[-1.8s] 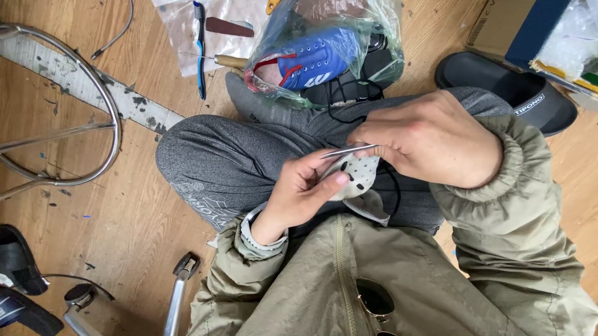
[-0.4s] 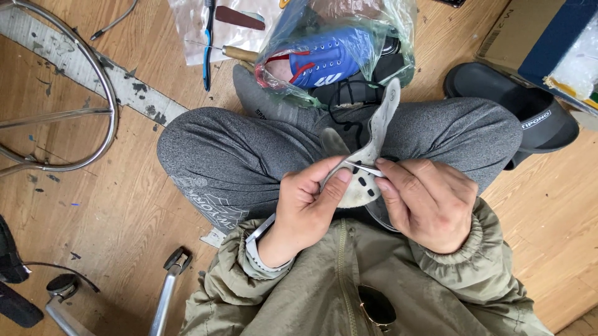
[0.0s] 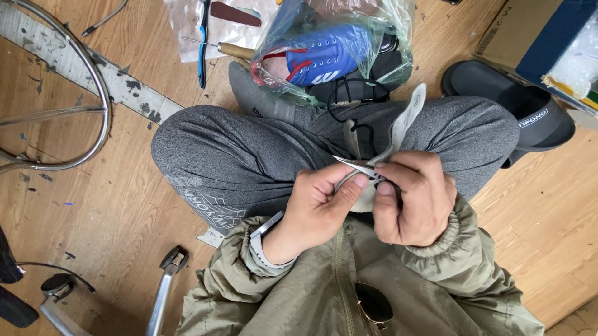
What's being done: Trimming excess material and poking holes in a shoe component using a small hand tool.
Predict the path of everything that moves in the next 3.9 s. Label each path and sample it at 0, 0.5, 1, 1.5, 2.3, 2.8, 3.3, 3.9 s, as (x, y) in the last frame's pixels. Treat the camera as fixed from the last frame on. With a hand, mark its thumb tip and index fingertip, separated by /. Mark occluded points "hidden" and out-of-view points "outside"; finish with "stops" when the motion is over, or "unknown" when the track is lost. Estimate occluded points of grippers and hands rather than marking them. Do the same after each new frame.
grey perforated insole: (376, 166) (369, 197) (373, 196) (362, 187) (353, 165) (362, 175) (363, 179) (365, 168)
metal tweezers: (363, 168) (365, 162) (383, 189) (372, 172) (349, 144) (345, 139) (349, 135) (349, 142)
left hand: (362, 180)/(373, 187) (363, 184)/(365, 188) (364, 190)/(372, 193) (354, 174)/(364, 170) (342, 158)/(351, 174) (349, 164)/(348, 188) (353, 164)/(354, 184) (349, 158)/(360, 168)
right hand: (382, 180)/(376, 163) (362, 175)/(359, 161) (367, 106)/(358, 123) (357, 146)/(364, 151) (367, 167)/(372, 159) (363, 163)/(372, 154) (364, 164)/(372, 145) (372, 172)/(374, 165)

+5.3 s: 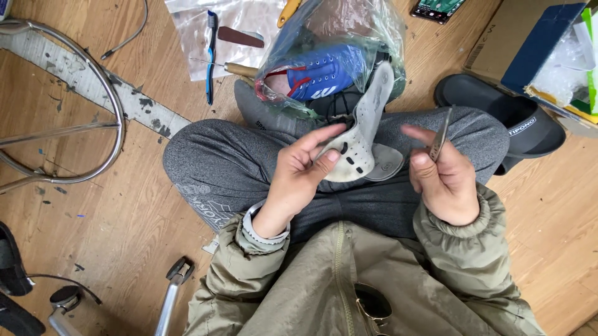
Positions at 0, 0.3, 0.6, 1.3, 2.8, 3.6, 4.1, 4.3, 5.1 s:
grey perforated insole: (360, 140) (362, 151) (363, 154) (367, 159) (306, 137) (315, 144) (316, 145) (314, 147) (319, 183)
metal tweezers: (439, 138) (431, 143) (396, 141) (377, 136) (274, 23) (270, 13) stops
plastic bag with blue shoe and insole: (332, 63) (332, 63) (332, 63) (332, 63) (332, 63) (331, 46) (339, 61) (339, 62) (318, 37)
left hand: (338, 150)/(342, 124) (342, 154)/(349, 133) (341, 155)/(351, 137) (355, 164)/(367, 140) (286, 145)/(299, 133) (291, 151)/(307, 140) (290, 153)/(307, 143) (288, 153)/(306, 144) (297, 179)/(318, 181)
right hand: (418, 152)/(405, 129) (416, 149)/(405, 139) (401, 145)/(386, 146) (386, 142)/(375, 145) (287, 22)/(283, 17) (344, 38)/(334, 32) (348, 103)/(353, 75) (355, 97)/(357, 79) (373, 47)/(358, 36)

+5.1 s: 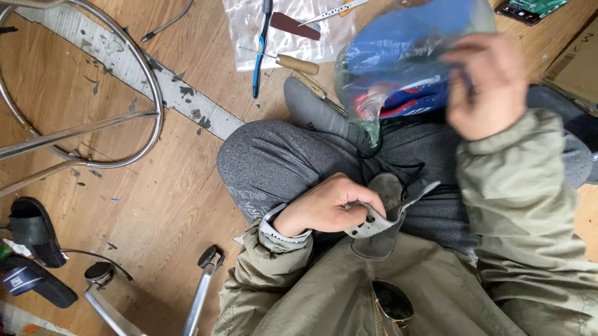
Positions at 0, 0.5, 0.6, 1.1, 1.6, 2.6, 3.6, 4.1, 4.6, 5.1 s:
grey perforated insole: (383, 220) (373, 226) (373, 227) (387, 199) (423, 174) (431, 194) (420, 197) (432, 174) (439, 170) (434, 163)
plastic bag with blue shoe and insole: (411, 65) (450, 77) stops
thin file with pale wooden handle: (318, 92) (309, 79) (317, 81) (485, 41) (546, 220) (527, 245) (484, 229) (479, 216) (464, 209) (480, 212)
left hand: (358, 212)/(381, 217) (361, 214)/(380, 222) (363, 216)/(381, 225) (358, 188)/(377, 180) (390, 186)/(401, 158) (398, 202)/(410, 171) (381, 213)/(415, 176) (384, 221)/(419, 155) (394, 219)/(421, 151) (386, 219)/(407, 151)
right hand: (459, 73)/(446, 60) (311, 79)/(317, 82) (298, 98)/(323, 87) (422, 81)/(456, 22) (547, 230)/(534, 202) (509, 250)/(523, 226) (486, 239)/(484, 222) (475, 223)/(485, 198) (468, 216)/(471, 195) (484, 221)/(485, 198)

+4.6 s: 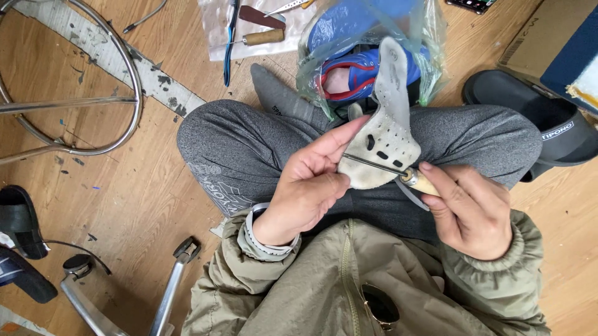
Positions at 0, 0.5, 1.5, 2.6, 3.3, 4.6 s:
grey perforated insole: (385, 138) (379, 132) (364, 131) (363, 160) (363, 188) (351, 163)
thin file with pale wooden handle: (411, 177) (427, 180) (458, 165) (430, 136) (437, 128) (436, 114)
left hand: (345, 190)/(367, 121) (337, 190)/(354, 122) (323, 190)/(345, 120) (349, 152)/(360, 124) (340, 167)/(354, 154) (335, 155)/(328, 153)
right hand: (425, 189)/(425, 167) (441, 194)/(440, 170) (464, 169)/(474, 150) (393, 147)/(403, 136) (437, 135)/(440, 113) (433, 132)/(432, 113)

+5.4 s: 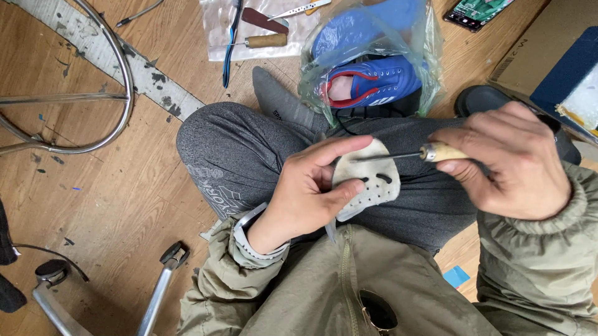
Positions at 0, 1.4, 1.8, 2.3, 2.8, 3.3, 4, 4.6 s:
thin file with pale wooden handle: (428, 152) (430, 141) (438, 132) (410, 136) (410, 140) (428, 127) (413, 136) (414, 138)
left hand: (355, 189)/(369, 142) (353, 185)/(367, 138) (344, 182)/(358, 137) (360, 184)/(379, 141) (361, 186)/(379, 138) (355, 187)/(373, 136) stops
right hand: (436, 167)/(436, 140) (433, 155)/(430, 133) (437, 147)/(436, 125) (415, 146)/(406, 131) (416, 151)/(409, 134) (430, 141)/(425, 119) (413, 146)/(410, 124) (415, 150)/(411, 128)

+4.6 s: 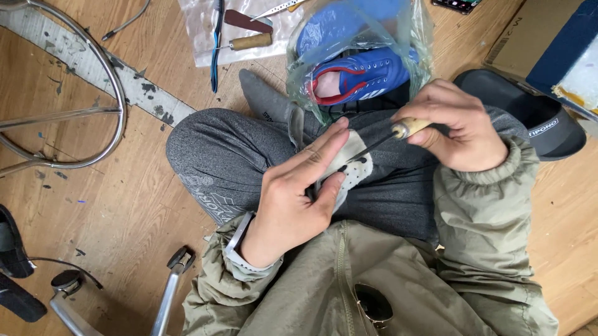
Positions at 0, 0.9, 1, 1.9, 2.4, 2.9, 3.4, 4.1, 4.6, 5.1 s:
grey perforated insole: (351, 170) (348, 172) (359, 171) (364, 199) (366, 234) (371, 246) (369, 244) (371, 239) (372, 223) (386, 207)
thin file with pale wooden handle: (400, 130) (406, 125) (384, 137) (396, 146) (476, 175) (433, 185) (453, 164) (446, 177) (447, 155) (432, 164)
left hand: (336, 182)/(347, 133) (335, 184)/(346, 134) (344, 188)/(361, 136) (348, 207)/(364, 156) (357, 217)/(361, 206) (361, 236)/(371, 194) (356, 236)/(374, 200) (354, 236)/(372, 198) (353, 223)/(377, 182) (369, 212)/(393, 167)
right hand: (402, 142)/(396, 120) (406, 138)/(402, 117) (387, 146)/(383, 129) (398, 154)/(396, 134) (473, 184)/(479, 158) (449, 183)/(442, 165) (462, 174)/(459, 147) (448, 183)/(451, 160) (451, 159)/(454, 138) (432, 172)/(436, 149)

